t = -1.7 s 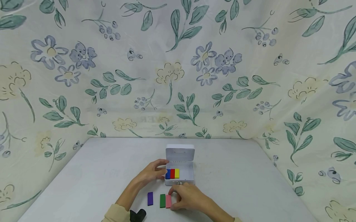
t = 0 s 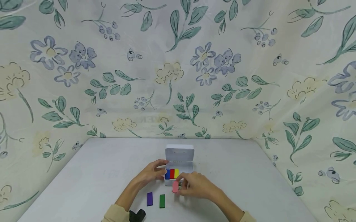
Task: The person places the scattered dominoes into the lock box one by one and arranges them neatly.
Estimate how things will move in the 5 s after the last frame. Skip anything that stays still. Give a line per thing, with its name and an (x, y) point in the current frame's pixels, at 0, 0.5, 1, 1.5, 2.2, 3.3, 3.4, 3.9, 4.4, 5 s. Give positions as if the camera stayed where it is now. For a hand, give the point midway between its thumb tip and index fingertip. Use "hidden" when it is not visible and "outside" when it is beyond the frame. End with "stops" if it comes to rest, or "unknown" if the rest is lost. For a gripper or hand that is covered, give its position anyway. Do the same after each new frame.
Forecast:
pink domino: (175, 187) (180, 180) (185, 176) (187, 172) (185, 170) (183, 174) stops
right hand: (173, 189) (178, 182) (183, 178) (185, 174) (182, 171) (180, 174) stops

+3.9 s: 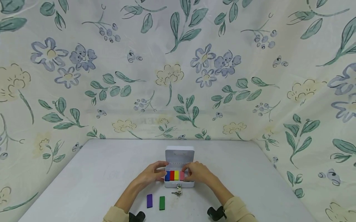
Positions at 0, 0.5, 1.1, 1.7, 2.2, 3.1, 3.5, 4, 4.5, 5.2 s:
right hand: (180, 176) (178, 176) (180, 175) (176, 176) (172, 184) (164, 196) (161, 201) (159, 203) stops

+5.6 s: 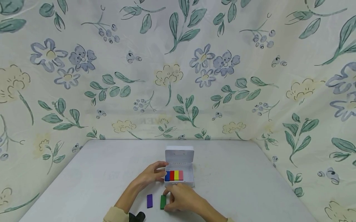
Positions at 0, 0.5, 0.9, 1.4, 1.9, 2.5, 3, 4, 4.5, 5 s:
green domino: (163, 202) (166, 195) (170, 190) (178, 182) (183, 178) (186, 174) stops
right hand: (160, 204) (162, 197) (167, 192) (175, 183) (181, 178) (183, 175) stops

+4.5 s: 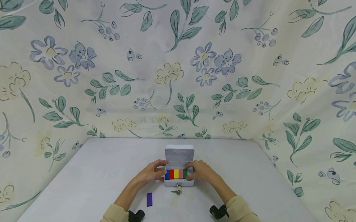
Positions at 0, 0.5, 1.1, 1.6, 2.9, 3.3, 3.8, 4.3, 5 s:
right hand: (182, 175) (182, 174) (181, 176) (174, 183) (155, 200) (151, 202) stops

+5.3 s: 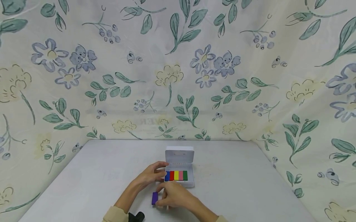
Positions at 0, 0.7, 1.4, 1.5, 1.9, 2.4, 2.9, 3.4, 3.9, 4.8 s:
purple domino: (155, 199) (163, 193) (177, 185) (179, 184) (186, 179) (190, 175) stops
right hand: (153, 201) (161, 195) (175, 186) (177, 185) (184, 181) (188, 177) stops

